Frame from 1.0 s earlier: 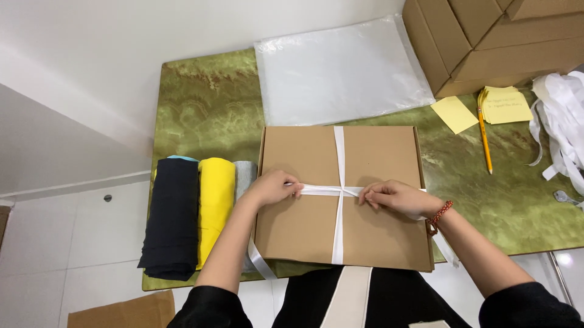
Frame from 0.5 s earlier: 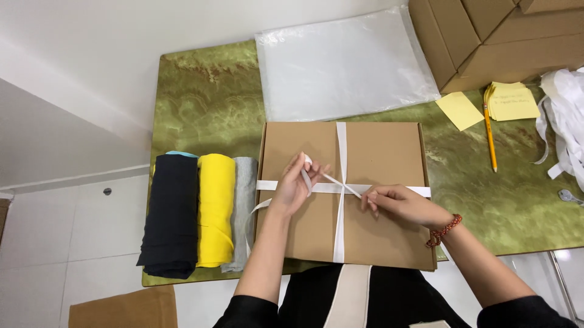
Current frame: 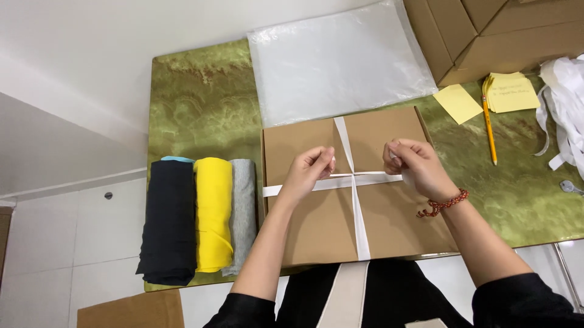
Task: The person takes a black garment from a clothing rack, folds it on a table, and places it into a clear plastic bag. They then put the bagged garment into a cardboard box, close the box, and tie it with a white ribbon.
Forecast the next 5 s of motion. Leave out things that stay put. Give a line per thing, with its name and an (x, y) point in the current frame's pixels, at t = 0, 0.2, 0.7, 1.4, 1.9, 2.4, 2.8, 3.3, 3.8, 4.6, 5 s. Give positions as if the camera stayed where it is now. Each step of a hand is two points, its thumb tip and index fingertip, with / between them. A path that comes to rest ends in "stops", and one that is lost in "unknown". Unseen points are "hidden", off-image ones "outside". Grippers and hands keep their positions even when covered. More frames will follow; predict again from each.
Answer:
white ribbon: (353, 177) (352, 184) (351, 186) (351, 185) (351, 185) (350, 185) (349, 185) (354, 187) (357, 185) (361, 186) (362, 186)
left hand: (331, 148)/(333, 167) (340, 165)/(338, 182) (342, 179)/(344, 186) (341, 181)/(354, 179) (346, 181)/(351, 177) (354, 191)/(358, 182) (366, 196)/(368, 190) (358, 178)/(369, 175) (353, 175)/(361, 161) (355, 185)/(363, 183) (360, 186)/(369, 182)
right hand: (387, 144)/(398, 163) (379, 165)/(386, 182) (367, 181)/(368, 190) (364, 185)/(362, 193) (364, 186)/(362, 192) (363, 188)/(357, 191) (359, 199)/(351, 199) (366, 193)/(367, 182) (371, 186)/(369, 200) (387, 173)/(369, 184) (370, 185)/(363, 176)

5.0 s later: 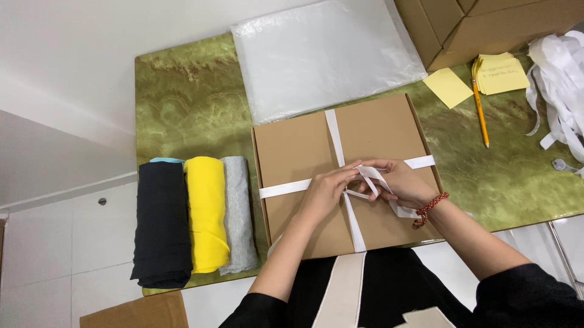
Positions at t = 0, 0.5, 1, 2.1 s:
white ribbon: (356, 178) (357, 178) (356, 177) (348, 157)
left hand: (353, 178)/(362, 173) (352, 175)/(360, 173) (350, 174)/(357, 171) (298, 161)/(301, 153)
right hand: (364, 177)/(356, 168) (364, 175)/(356, 164) (367, 168)/(359, 168) (417, 135)/(414, 136)

